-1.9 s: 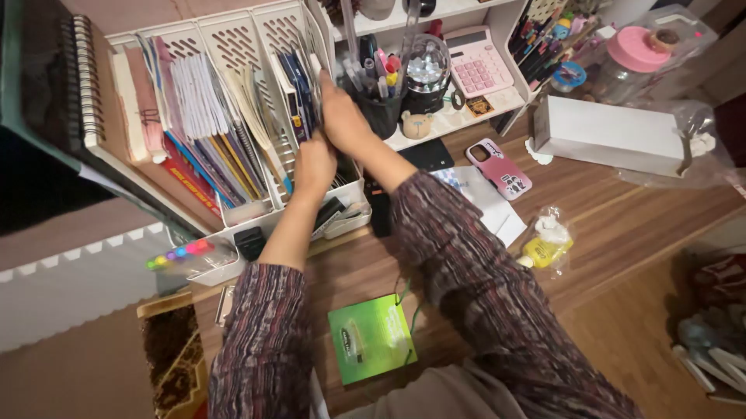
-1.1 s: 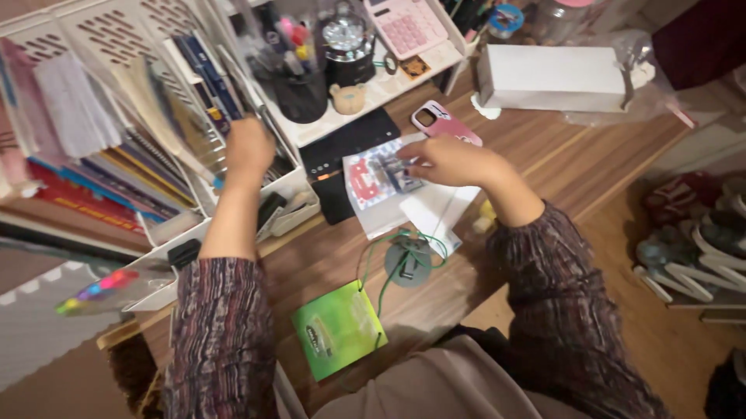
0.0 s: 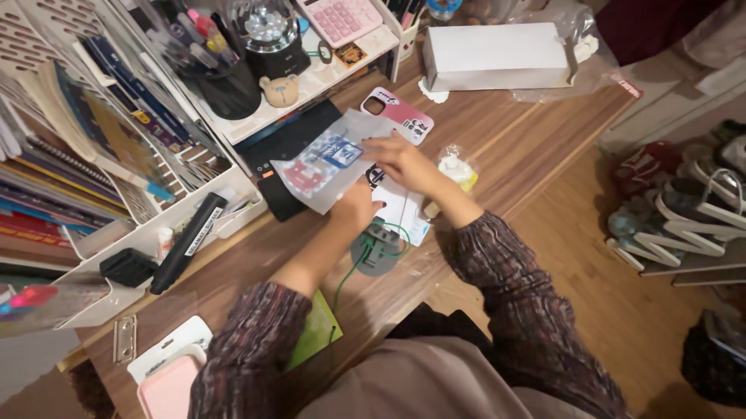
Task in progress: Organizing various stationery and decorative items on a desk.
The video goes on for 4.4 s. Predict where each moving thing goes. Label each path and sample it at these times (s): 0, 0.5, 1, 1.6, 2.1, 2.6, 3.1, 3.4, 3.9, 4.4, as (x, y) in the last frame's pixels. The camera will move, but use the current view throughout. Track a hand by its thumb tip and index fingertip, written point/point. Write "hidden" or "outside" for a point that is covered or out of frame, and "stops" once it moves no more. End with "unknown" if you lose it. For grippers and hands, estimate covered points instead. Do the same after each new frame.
frosted plastic bag with checkered card: (333, 161) (328, 188) stops
folded white paper sheet: (399, 204) (411, 195) (407, 127) (361, 147) (283, 123) (270, 86) (223, 92) (159, 88) (74, 60) (46, 44)
left hand: (384, 204)/(364, 179) (403, 208)/(377, 186) (381, 158)/(374, 153) (368, 180)/(326, 127) (252, 153)/(267, 134) (314, 148)/(294, 141) (255, 154)/(247, 168) (277, 153)/(268, 116) (196, 122)/(178, 94) (180, 136)/(167, 111)
right hand: (383, 167)/(362, 159) (413, 180)/(414, 153) (444, 170)/(453, 149) (384, 172)/(371, 173) (379, 129)/(368, 122) (324, 127)/(334, 91) (368, 81)/(363, 56) (318, 126)/(305, 107) (243, 86)/(222, 45) (138, 59)/(119, 21)

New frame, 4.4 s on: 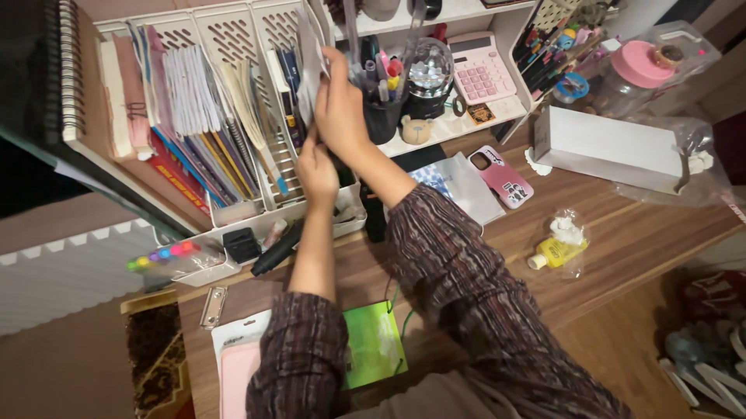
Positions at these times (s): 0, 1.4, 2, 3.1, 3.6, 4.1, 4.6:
frosted plastic bag with checkered card: (457, 189) (457, 189) (426, 202) (450, 178) (458, 142) (475, 151) (511, 140)
folded white paper sheet: (310, 64) (319, 83) hidden hidden hidden hidden hidden
left hand: (316, 145)/(314, 121) (334, 144)/(336, 139) (364, 150)/(354, 133) (408, 190)/(402, 171) (392, 184)/(395, 169) (397, 184)/(407, 173) (309, 141)/(299, 126)
right hand: (325, 78)/(327, 47) (329, 118)/(329, 109) (456, 206)/(481, 195) (534, 179)/(534, 147) (465, 183)/(463, 174) (472, 189)/(469, 172) (486, 184)/(488, 169)

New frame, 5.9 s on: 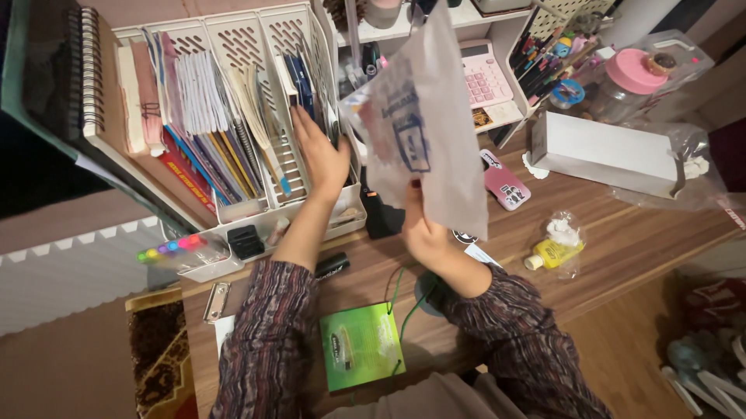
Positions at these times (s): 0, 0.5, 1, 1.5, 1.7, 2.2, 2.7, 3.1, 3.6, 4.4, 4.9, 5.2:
frosted plastic bag with checkered card: (422, 128) (445, 143) (474, 172) (482, 175) (487, 172) (535, 168) (499, 169) (494, 175) (395, 127) (334, 51) (340, 61) (342, 55)
cream folded card: hidden hidden hidden (325, 91) (348, 80) (388, 257) stops
left hand: (341, 136)/(293, 106) (341, 142)/(335, 137) (341, 130)/(338, 128) (343, 117)/(339, 115) (326, 107)/(325, 91) (360, 190)/(366, 189) (349, 126)/(325, 122) (340, 114)/(329, 131) (335, 115)/(328, 131) (332, 123)/(329, 125) (346, 124)/(337, 116) (338, 119)/(333, 118)
right hand: (415, 182)/(404, 190) (433, 203)/(426, 199) (467, 220)/(459, 223) (477, 223)/(466, 229) (481, 220)/(469, 226) (513, 212)/(508, 201) (490, 216)/(478, 211) (484, 220)/(474, 219) (413, 187)/(413, 154) (336, 97)/(331, 91) (341, 123)/(337, 118) (342, 107)/(326, 110)

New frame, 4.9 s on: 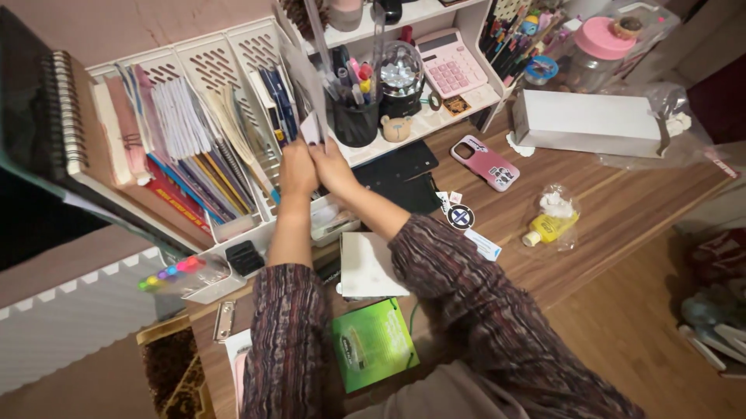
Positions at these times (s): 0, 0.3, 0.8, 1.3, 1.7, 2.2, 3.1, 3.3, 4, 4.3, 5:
frosted plastic bag with checkered card: (303, 81) (305, 75) (297, 80) (304, 101) (309, 104) (300, 111) stops
cream folded card: (371, 265) (371, 265) (371, 265) (371, 265) (371, 265) (371, 265) (387, 260) (396, 199) (359, 113) (322, 137) (301, 86)
left hand: (315, 144)/(306, 136) (306, 139)/(302, 139) (320, 149)/(315, 147) (330, 172)/(299, 121) (322, 160)/(297, 120) (325, 176)/(308, 142) (297, 197)/(300, 184) (331, 207)/(329, 164) (329, 151)/(306, 136) (345, 151)/(322, 128) (367, 152)/(340, 139)
right hand: (311, 143)/(307, 138) (311, 126)/(296, 131) (298, 130)/(310, 106) (277, 24)/(278, 26) (267, 36)/(269, 37) (379, 185)/(375, 164) (426, 232)/(409, 217) (459, 182)/(444, 168) (391, 122)/(404, 78) (335, 120)/(328, 83) (307, 119)/(311, 70)

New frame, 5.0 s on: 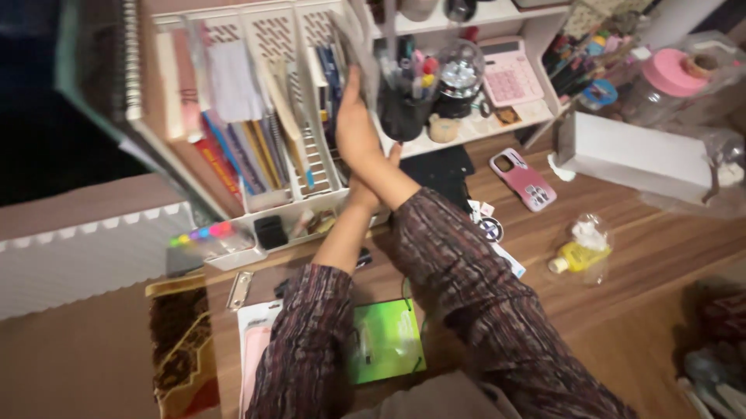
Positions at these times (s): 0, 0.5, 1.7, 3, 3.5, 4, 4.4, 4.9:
lime green card in clear sleeve: hidden hidden hidden (371, 205) (403, 199) (412, 199) stops
small instant photo: hidden hidden hidden hidden (349, 209) (397, 198) stops
left hand: (401, 153)/(375, 135) (398, 152)/(366, 134) (345, 180)/(326, 166) (344, 225)/(338, 221) (335, 212)/(332, 204) (338, 220)/(344, 212) (359, 242)/(349, 237) (340, 222)/(350, 212)
right hand: (348, 111)/(361, 62) (344, 119)/(345, 121) (479, 214)/(478, 203) (383, 204)/(381, 203) (399, 188)/(388, 187) (401, 190)/(393, 183) stops

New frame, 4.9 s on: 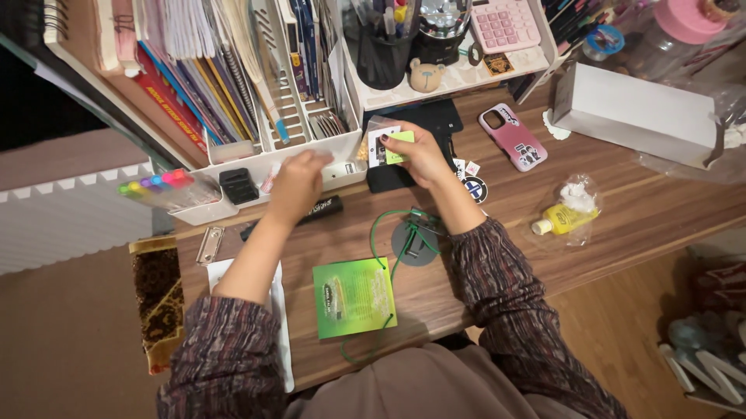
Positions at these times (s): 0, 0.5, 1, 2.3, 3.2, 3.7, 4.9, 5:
lime green card in clear sleeve: (399, 145) (400, 144) (395, 170) (407, 214) stops
small instant photo: (382, 147) (384, 145) (381, 184) hidden hidden hidden hidden hidden
small bag of orange beads: (319, 156) (364, 147) (371, 196) (377, 235) (377, 235) (377, 235) (369, 206) (370, 183)
small instant photo: hidden (343, 157) (339, 160) (297, 146) (301, 156) (311, 187) (328, 165) (330, 165)
small white tag card with black label: (342, 170) hidden hidden (332, 174) (348, 143) (356, 147) hidden hidden
left hand: (320, 166)/(331, 156) (339, 190)/(345, 173) (348, 194)/(342, 164) (291, 171)/(306, 160) (294, 171)/(281, 145) (292, 181)/(294, 183) (327, 167)/(335, 151) (324, 169)/(333, 151)
right hand: (385, 139)/(380, 124) (388, 136)/(383, 125) (384, 175)/(376, 167) (344, 176)/(357, 177) (367, 159)/(355, 141) (374, 150)/(375, 141) (377, 215)/(379, 209) (375, 196)/(375, 181)

